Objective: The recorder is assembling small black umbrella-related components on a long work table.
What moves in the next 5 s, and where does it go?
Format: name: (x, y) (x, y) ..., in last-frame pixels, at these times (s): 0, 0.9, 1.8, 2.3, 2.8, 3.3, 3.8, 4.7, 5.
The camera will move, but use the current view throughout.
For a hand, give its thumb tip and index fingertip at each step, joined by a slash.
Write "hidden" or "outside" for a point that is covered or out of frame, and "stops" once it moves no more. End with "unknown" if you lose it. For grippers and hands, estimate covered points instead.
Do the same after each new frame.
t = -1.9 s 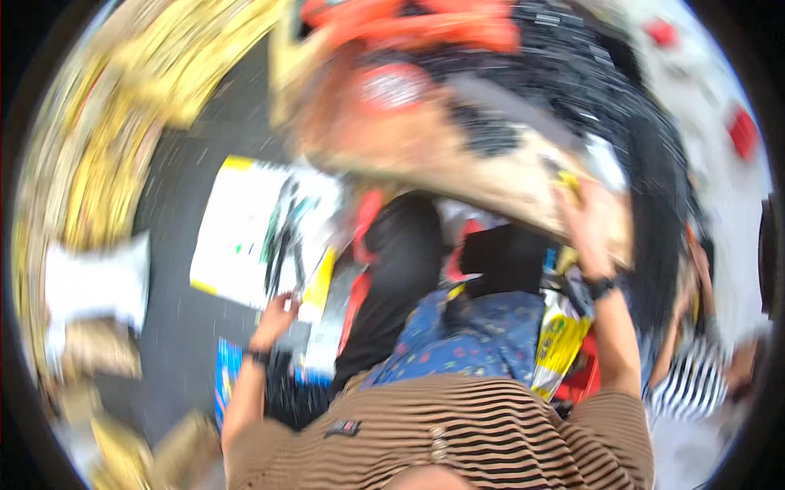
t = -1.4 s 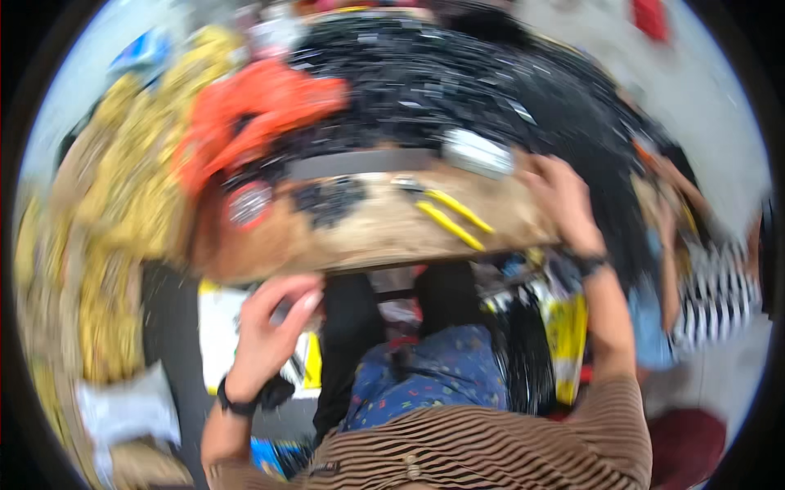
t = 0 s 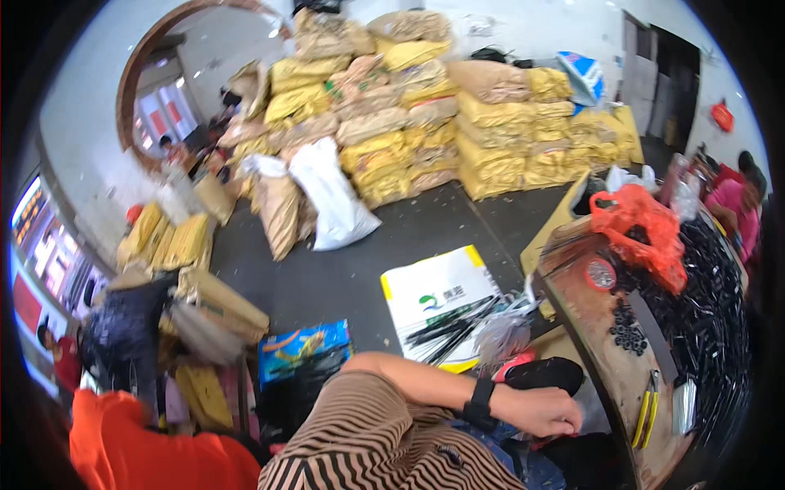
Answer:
bundle of black umbrella ribs: hidden hidden (697, 451) hidden hidden hidden (737, 388) (711, 316) (708, 330)
left hand: (564, 436)/(564, 434) (601, 382)/(606, 382) (601, 395)/(602, 399) (639, 403)/(657, 387) (754, 292)/(745, 264) (735, 342)/(730, 312) (731, 383)/(726, 387) (728, 311)/(729, 321) (725, 317)/(726, 325)

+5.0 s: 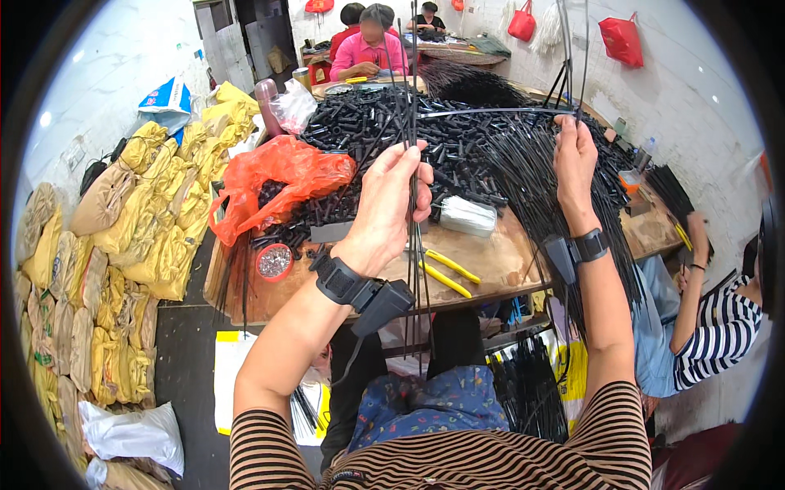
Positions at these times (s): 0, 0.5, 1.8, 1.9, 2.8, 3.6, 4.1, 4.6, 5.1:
bundle of black umbrella ribs: (413, 171) (394, 177) (343, 203) (347, 203) (382, 197) (448, 185) (435, 189) (432, 189) (428, 187)
left hand: (416, 147)/(426, 147) (396, 153)/(409, 156) (369, 167)/(383, 164) (374, 169)/(387, 163) (397, 156)/(411, 154) (426, 152)/(440, 152) (412, 160)/(428, 158) (432, 155)/(433, 161) (408, 156)/(427, 158)
right hand: (567, 120)/(552, 125) (514, 131)/(511, 136) (457, 100)/(457, 99) (458, 99)/(457, 100) (540, 149)/(532, 149) (506, 190)/(490, 188) (467, 209)/(451, 210) (462, 217)/(446, 218) (452, 224)/(434, 226)

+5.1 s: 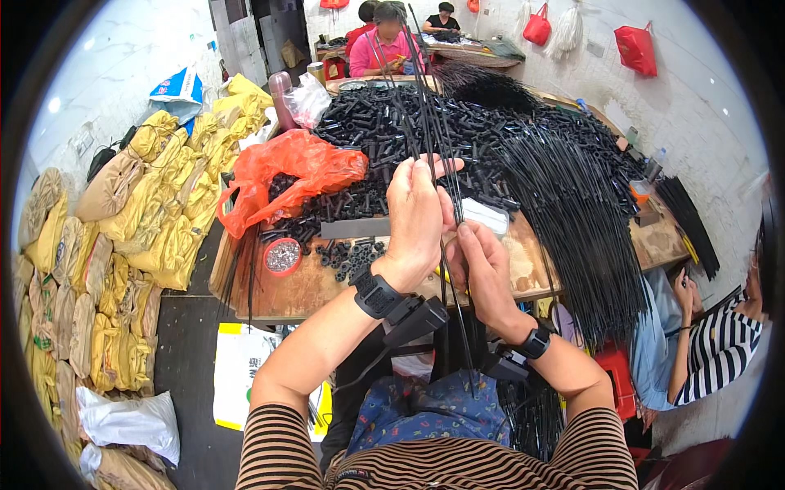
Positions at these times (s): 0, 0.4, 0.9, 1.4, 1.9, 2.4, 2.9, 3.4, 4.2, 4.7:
bundle of black umbrella ribs: (442, 190) (439, 189) (403, 210) (398, 222) (425, 214) (433, 199) (418, 221) (386, 236) (401, 301) (396, 301)
single black umbrella rib: hidden hidden hidden (557, 229) (536, 192) hidden hidden hidden hidden hidden
left hand: (423, 157)/(441, 160) (442, 158)/(447, 163) (409, 156)/(411, 163) (405, 169)/(421, 171) (441, 173)/(452, 184) (442, 173)/(449, 181) (420, 209)/(440, 216) (394, 181)/(425, 202) (404, 325)/(415, 325) (399, 340)/(394, 330)
right hand: (464, 228)/(446, 229) (464, 230)/(443, 230) (442, 243)/(433, 247) (556, 224)/(556, 227) (528, 170)/(526, 179) (457, 177)/(458, 171) (425, 208)/(402, 190) (391, 202)/(394, 199) (421, 201)/(408, 191) (456, 268)/(456, 247)

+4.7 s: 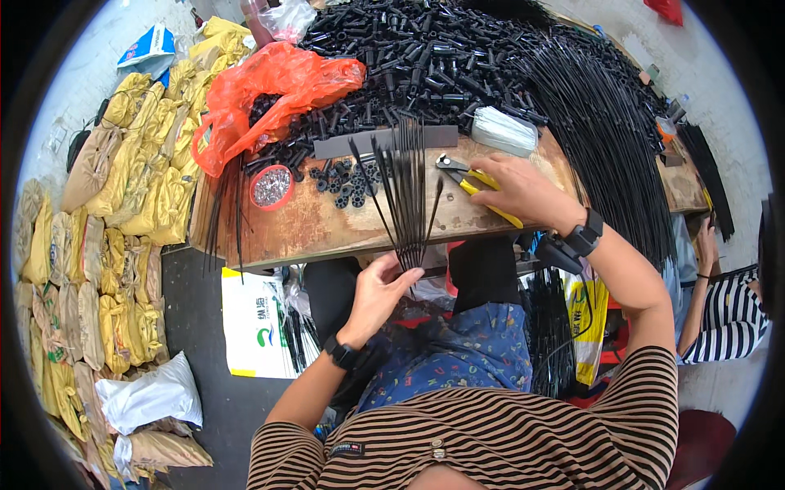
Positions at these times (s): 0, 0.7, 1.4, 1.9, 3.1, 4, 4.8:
bundle of black umbrella ribs: (410, 227) (415, 215) (411, 209) (412, 213) (412, 204) (410, 192) (412, 208)
thin silver wire: hidden (499, 108) (488, 100) (439, 116) (415, 119) (414, 108) (411, 116)
left hand: (415, 273)/(409, 261) (429, 265)/(431, 199) (431, 265)/(428, 198) (433, 260)/(424, 197) (434, 265)/(422, 199) (430, 255)/(422, 183) (431, 260)/(418, 188)
right hand: (480, 189)/(478, 163) (513, 112)/(508, 110) (504, 106)/(499, 103) (458, 119)/(452, 114) (436, 132)/(431, 129) (432, 118)/(428, 116) (433, 122)/(426, 118)

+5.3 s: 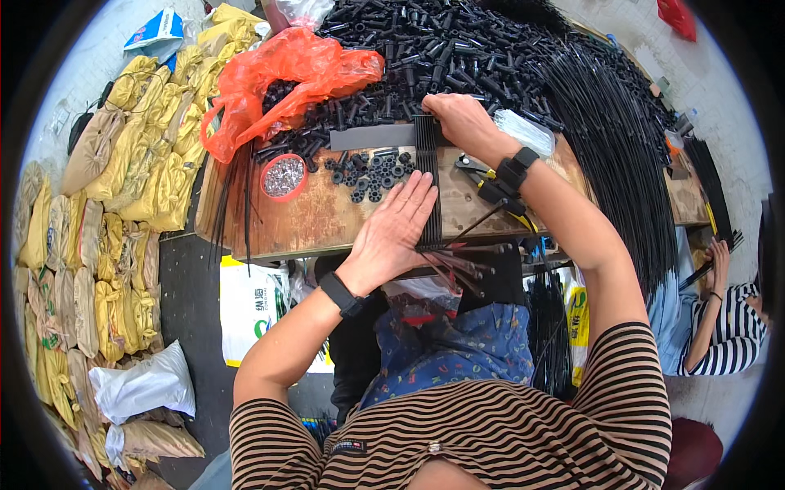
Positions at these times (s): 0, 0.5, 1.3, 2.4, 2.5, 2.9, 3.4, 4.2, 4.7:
thin silver wire: (422, 113) (427, 110) (474, 119) (441, 121) stops
left hand: (441, 257)/(433, 188) (441, 259)/(435, 189) (444, 269)/(447, 203) (443, 270)/(439, 209) stops
right hand: (443, 116)/(432, 110) (447, 110)/(437, 100) (483, 115)/(481, 110) (457, 116)/(450, 116) stops

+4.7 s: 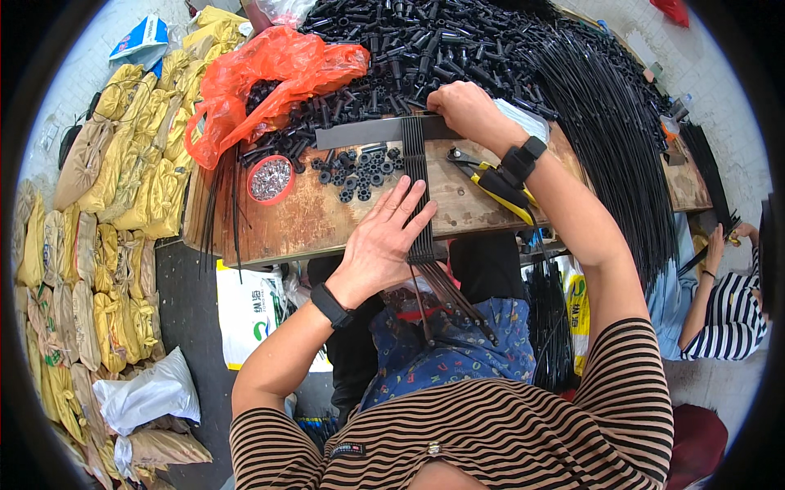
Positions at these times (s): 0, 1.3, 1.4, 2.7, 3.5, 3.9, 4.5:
thin silver wire: hidden hidden hidden (511, 115) (503, 149) (464, 140) (457, 134)
right hand: (444, 106)/(435, 105) (427, 106)/(416, 104) (428, 106)/(416, 103) (518, 112)/(518, 114) (525, 155)/(515, 142) (498, 148)/(487, 131) (499, 145)/(488, 128)

